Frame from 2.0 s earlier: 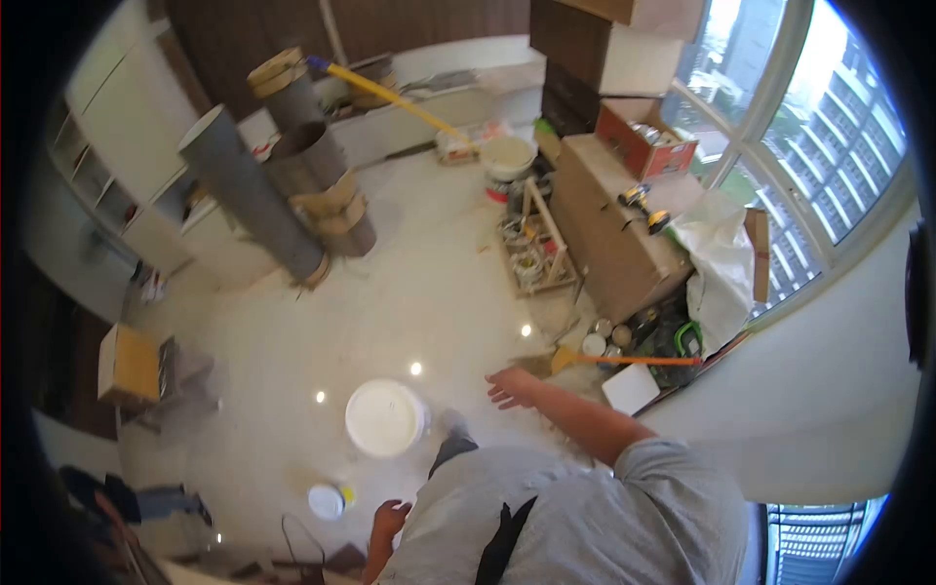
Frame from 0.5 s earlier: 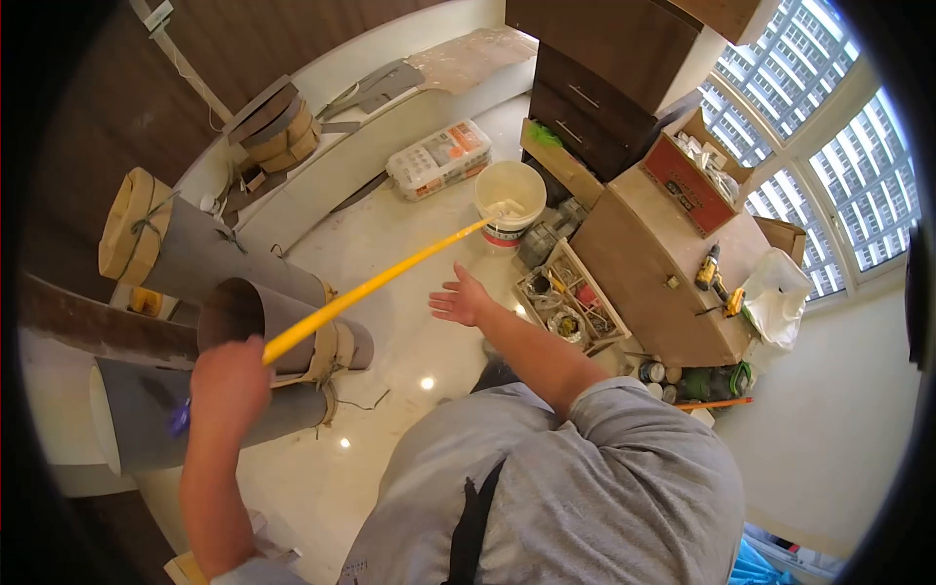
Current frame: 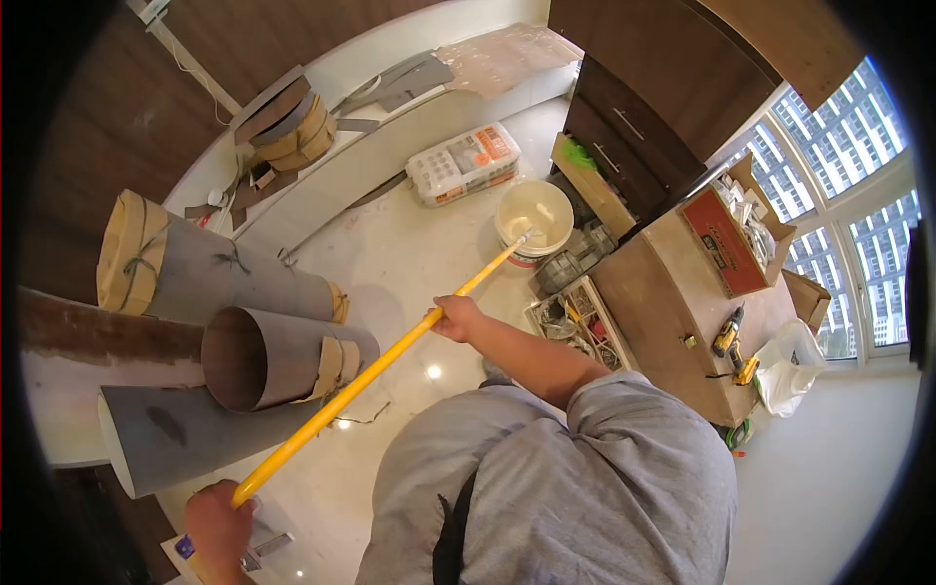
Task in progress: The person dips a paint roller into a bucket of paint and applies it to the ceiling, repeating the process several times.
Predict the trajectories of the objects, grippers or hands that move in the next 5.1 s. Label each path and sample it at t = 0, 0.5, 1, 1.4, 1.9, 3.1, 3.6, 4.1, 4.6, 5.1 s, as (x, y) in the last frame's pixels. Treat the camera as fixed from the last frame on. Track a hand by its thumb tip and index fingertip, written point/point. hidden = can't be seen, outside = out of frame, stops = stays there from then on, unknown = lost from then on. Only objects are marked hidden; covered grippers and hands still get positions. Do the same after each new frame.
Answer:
paint roller on yellow extension pole: (404, 344) (402, 352) (402, 371) (411, 389) (418, 393) hidden hidden hidden hidden hidden
left hand: (251, 509)/(235, 498) (271, 506)/(254, 507) (271, 533)/(255, 534) (286, 555)/(270, 556) (304, 555)/(291, 558) unknown
right hand: (436, 296)/(433, 301) (429, 307)/(429, 315) (422, 331)/(424, 340) (422, 355)/(425, 361) (429, 358)/(432, 364) unknown

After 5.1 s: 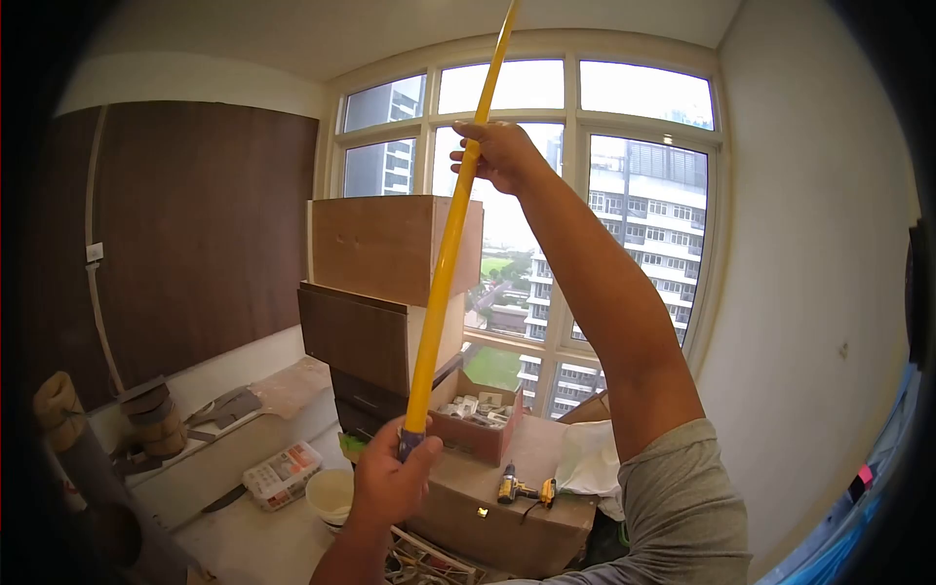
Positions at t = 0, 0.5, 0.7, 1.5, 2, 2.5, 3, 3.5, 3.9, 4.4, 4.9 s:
paint roller on yellow extension pole: (456, 216) (500, 208) (512, 183) (455, 219) (396, 239) (482, 196) (524, 176) (522, 177) (483, 209) (410, 239) (400, 229)
left hand: (434, 440)/(428, 425) (488, 319)/(481, 320) (495, 300)/(489, 303) (428, 412)/(420, 396) (367, 522)/(362, 498) (452, 394)/(441, 388) (506, 305)/(495, 308) (500, 298)/(491, 301) (458, 375)/(451, 367) (382, 498)/(378, 477) (374, 460)/(370, 442)
right hand: (454, 125)/(466, 135) (485, 187)/(488, 193) (489, 192)/(493, 197) (430, 248)/(446, 235) (357, 319)/(390, 276) (455, 214)/(465, 217) (501, 187)/(503, 195) (500, 189)/(502, 194) (466, 230)/(472, 224) (385, 316)/(409, 277) (376, 256)/(394, 242)

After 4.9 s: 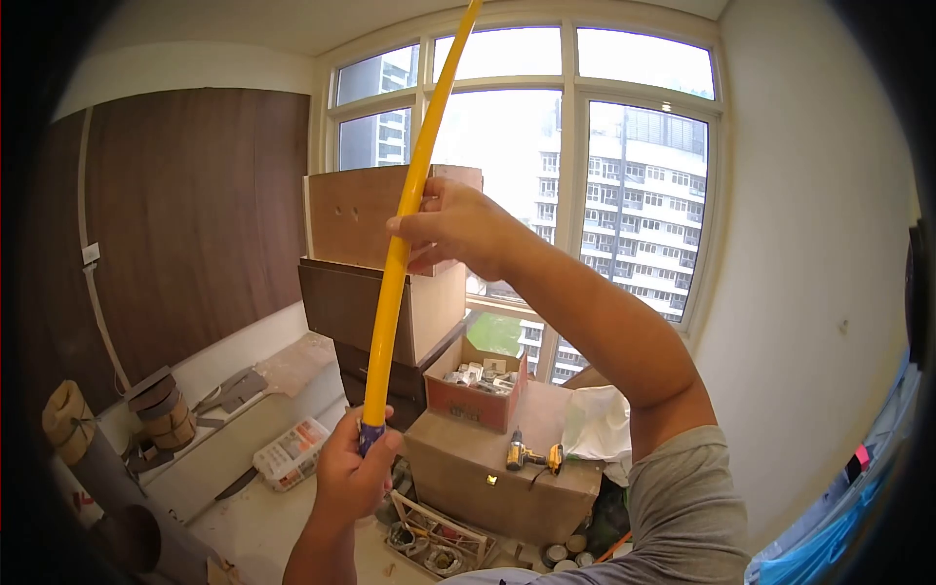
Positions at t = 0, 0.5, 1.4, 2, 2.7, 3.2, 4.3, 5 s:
paint roller on yellow extension pole: (411, 197) (475, 149) (476, 149) (379, 196) (416, 199) (501, 163) (513, 162) (385, 225)
left hand: (394, 433)/(388, 414) (451, 294)/(446, 293) (454, 266)/(450, 270) (353, 435)/(350, 410) (387, 470)/(381, 440) (475, 325)/(468, 317) (489, 326)/(481, 318) (376, 584)/(369, 544)
right hand: (389, 226)/(404, 212) (451, 163)/(456, 166) (457, 159)/(463, 155) (357, 250)/(386, 195) (398, 254)/(423, 196) (482, 179)/(490, 164) (495, 183)/(503, 167) (350, 367)/(392, 228)

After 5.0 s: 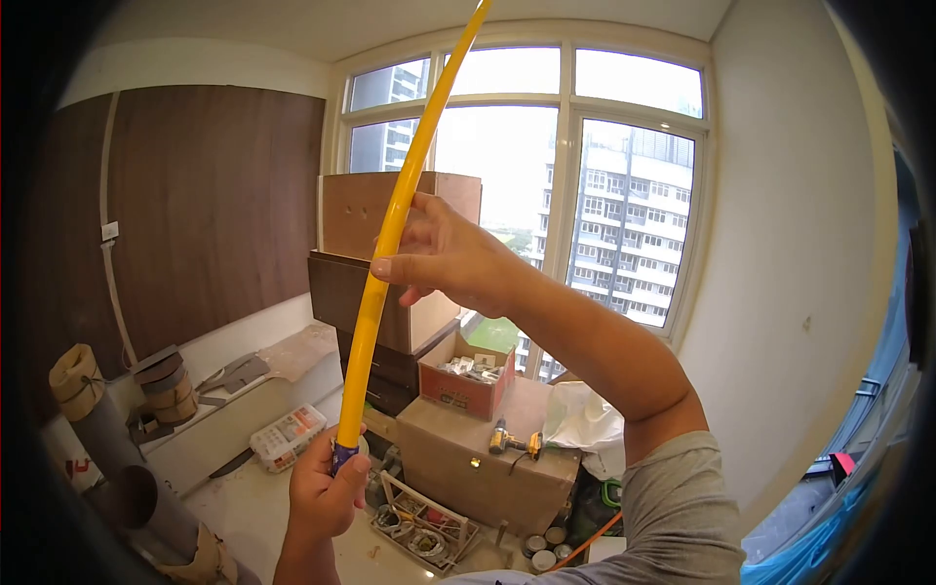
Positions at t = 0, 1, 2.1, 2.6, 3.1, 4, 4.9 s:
paint roller on yellow extension pole: (399, 205) (483, 160) (298, 453) (252, 545) (238, 495) (230, 433) (232, 454)
left hand: (363, 453)/(362, 427) (460, 265)/(456, 267) outside unknown
right hand: (378, 265)/(402, 210) (465, 165)/(468, 165) (286, 385)/(284, 380) (243, 518)/(244, 520) (262, 494)/(263, 501) (275, 450)/(274, 455) (250, 462)/(251, 468)

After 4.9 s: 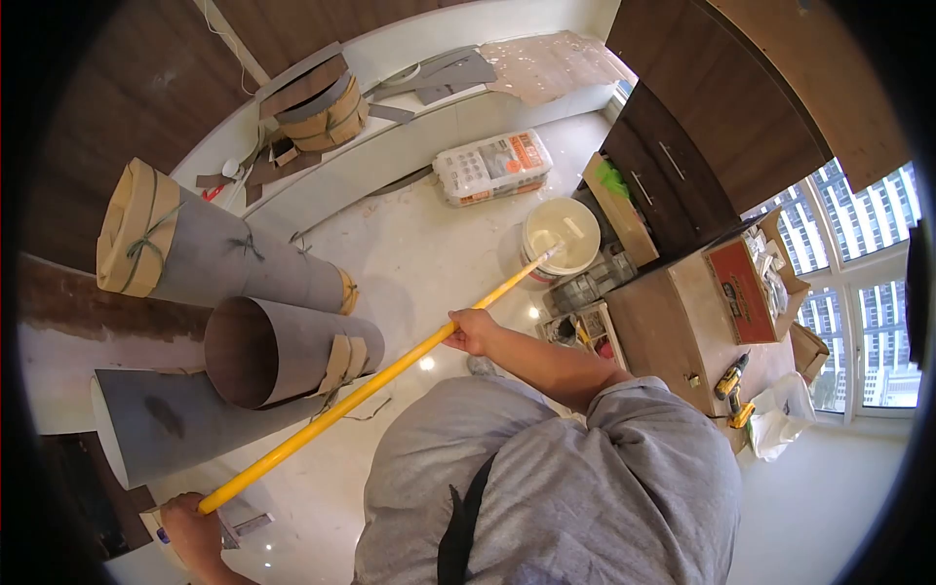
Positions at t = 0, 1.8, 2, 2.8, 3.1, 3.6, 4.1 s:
paint roller on yellow extension pole: (424, 348) (457, 496) (455, 535) hidden hidden hidden hidden
left hand: (200, 512)/(197, 510) outside unknown
right hand: (446, 313)/(445, 321) (435, 481)/(437, 480) unknown

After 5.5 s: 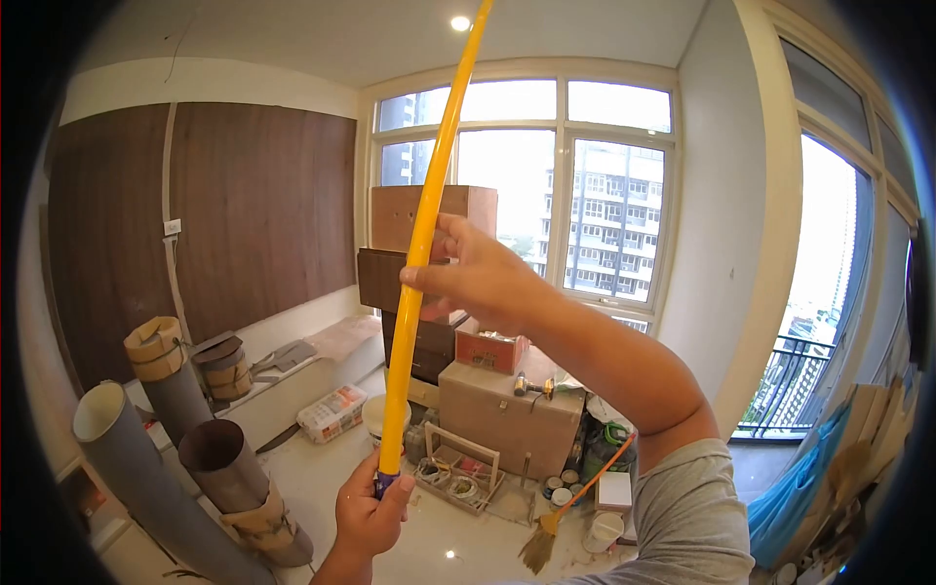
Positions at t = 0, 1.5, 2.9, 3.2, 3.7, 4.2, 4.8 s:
paint roller on yellow extension pole: (427, 216) (488, 179) (416, 189) (447, 174) (470, 162) (441, 181) (347, 201)
left hand: (407, 474)/(400, 448) (472, 309)/(467, 305) (392, 366)/(388, 351) (424, 306)/(421, 303) (452, 262)/(448, 263) (416, 314)/(413, 309) (316, 444)/(313, 420)
right hand: (404, 268)/(418, 239) (472, 197)/(479, 185) (400, 212)/(416, 185) (432, 187)/(443, 172) (454, 170)/(457, 168) (423, 203)/(432, 186) (323, 277)/(339, 214)

